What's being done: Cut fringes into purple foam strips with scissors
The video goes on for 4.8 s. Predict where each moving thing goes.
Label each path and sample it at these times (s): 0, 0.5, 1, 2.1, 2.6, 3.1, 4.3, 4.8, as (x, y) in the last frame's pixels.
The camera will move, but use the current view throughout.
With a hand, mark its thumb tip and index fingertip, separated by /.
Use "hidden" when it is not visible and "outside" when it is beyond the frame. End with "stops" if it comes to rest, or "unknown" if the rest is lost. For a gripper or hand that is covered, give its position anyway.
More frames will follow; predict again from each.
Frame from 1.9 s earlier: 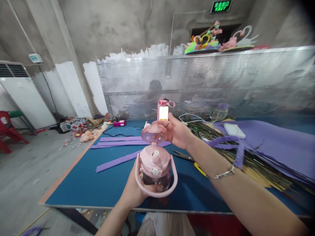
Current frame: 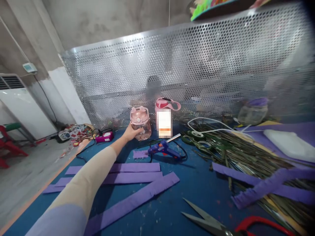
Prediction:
red and yellow scissors: (229, 229) (229, 229) outside (194, 227) outside (166, 211) outside outside
purple foam strip: (135, 200) (135, 200) (135, 200) (148, 207) outside (94, 224) (90, 213) (91, 217)
left hand: (144, 130)/(140, 121) (133, 146)/(131, 139) (135, 147)/(134, 142) outside unknown

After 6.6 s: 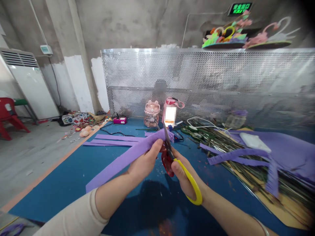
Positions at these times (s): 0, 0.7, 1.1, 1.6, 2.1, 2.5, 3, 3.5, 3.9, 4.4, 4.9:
purple foam strip: (133, 153) (132, 153) (129, 151) (131, 153) (131, 147) (127, 150) (130, 153) (132, 150) (130, 150) (131, 152) (132, 152)
left hand: (160, 139)/(165, 146) (159, 138)/(163, 146) (154, 136)/(158, 144) (159, 138)/(162, 145) (154, 136)/(157, 146) (152, 132)/(156, 141) (158, 138)/(162, 144) (157, 137)/(159, 147) (154, 135)/(158, 143) (158, 138)/(161, 145) (158, 138)/(160, 146)
right hand: (174, 161)/(159, 148) (170, 160)/(164, 161) (171, 167)/(158, 153) (170, 162)/(160, 160) (167, 159)/(162, 159) (170, 165)/(158, 155) (171, 159)/(159, 154) (168, 159)/(162, 160) (172, 162)/(159, 154) (173, 159)/(161, 157) (172, 158)/(162, 160)

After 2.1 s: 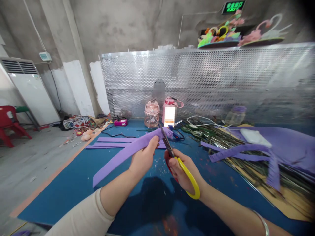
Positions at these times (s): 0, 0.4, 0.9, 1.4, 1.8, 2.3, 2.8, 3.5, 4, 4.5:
right hand: (169, 158)/(164, 159) (172, 164)/(159, 155) (172, 158)/(160, 154) (170, 158)/(164, 159) (174, 161)/(160, 153) (175, 158)/(163, 157) (173, 157)/(164, 160) (171, 163)/(160, 154) (174, 159)/(162, 157) (171, 159)/(165, 160)

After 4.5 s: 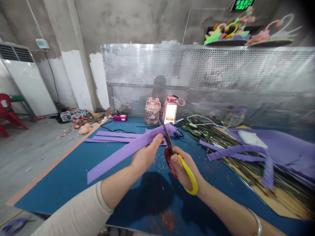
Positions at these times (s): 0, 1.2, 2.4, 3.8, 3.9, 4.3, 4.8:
purple foam strip: (134, 146) (135, 148) (135, 150) (135, 148) (135, 148) (135, 149) (140, 142)
right hand: (172, 155)/(165, 156) (174, 154)/(165, 154) (174, 156)/(162, 150) (167, 161)/(159, 147) (173, 159)/(160, 147) (176, 157)/(165, 157) (176, 151)/(167, 154)

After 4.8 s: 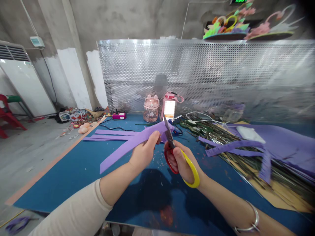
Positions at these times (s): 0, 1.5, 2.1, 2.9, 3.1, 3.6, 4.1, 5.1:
purple foam strip: (138, 140) (133, 143) (131, 138) (132, 141) stops
left hand: (157, 131)/(162, 140) (156, 131)/(159, 138) (152, 127)/(156, 135) (156, 131)/(159, 139) stops
right hand: (174, 148)/(166, 151) (169, 147)/(165, 149) (160, 160)/(158, 146) (174, 149)/(163, 146) (174, 148)/(163, 147) (171, 146)/(163, 148) (174, 150)/(161, 146) (171, 147)/(163, 150)

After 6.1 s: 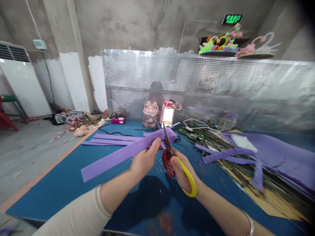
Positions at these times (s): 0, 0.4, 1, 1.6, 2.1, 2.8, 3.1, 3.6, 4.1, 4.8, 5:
red and yellow scissors: (174, 159) (173, 159) (171, 159) (172, 159) (173, 159) (169, 162) (167, 162) (179, 170) (231, 195) (237, 196) (236, 196)
purple foam strip: (134, 149) (134, 149) (133, 148) (134, 150) (135, 148) (134, 147) (133, 146) (129, 139) (143, 160) (150, 168) (152, 170)
left hand: (158, 139)/(162, 146) (158, 140)/(163, 145) (156, 137)/(160, 143) (159, 140)/(163, 147) (158, 138)/(163, 146) (157, 137)/(161, 143) (156, 137)/(159, 146) (148, 131)/(151, 136) (174, 165)/(173, 179) (154, 171)/(152, 176) (152, 172)/(155, 176)
right hand: (172, 157)/(162, 156) (169, 156)/(163, 157) (169, 161)/(160, 152) (172, 158)/(161, 153) (169, 158)/(162, 158) (169, 156)/(161, 162) (160, 158)/(162, 165) (177, 182)/(166, 170) (211, 193)/(214, 174) (221, 188)/(216, 176) (221, 193)/(218, 179)

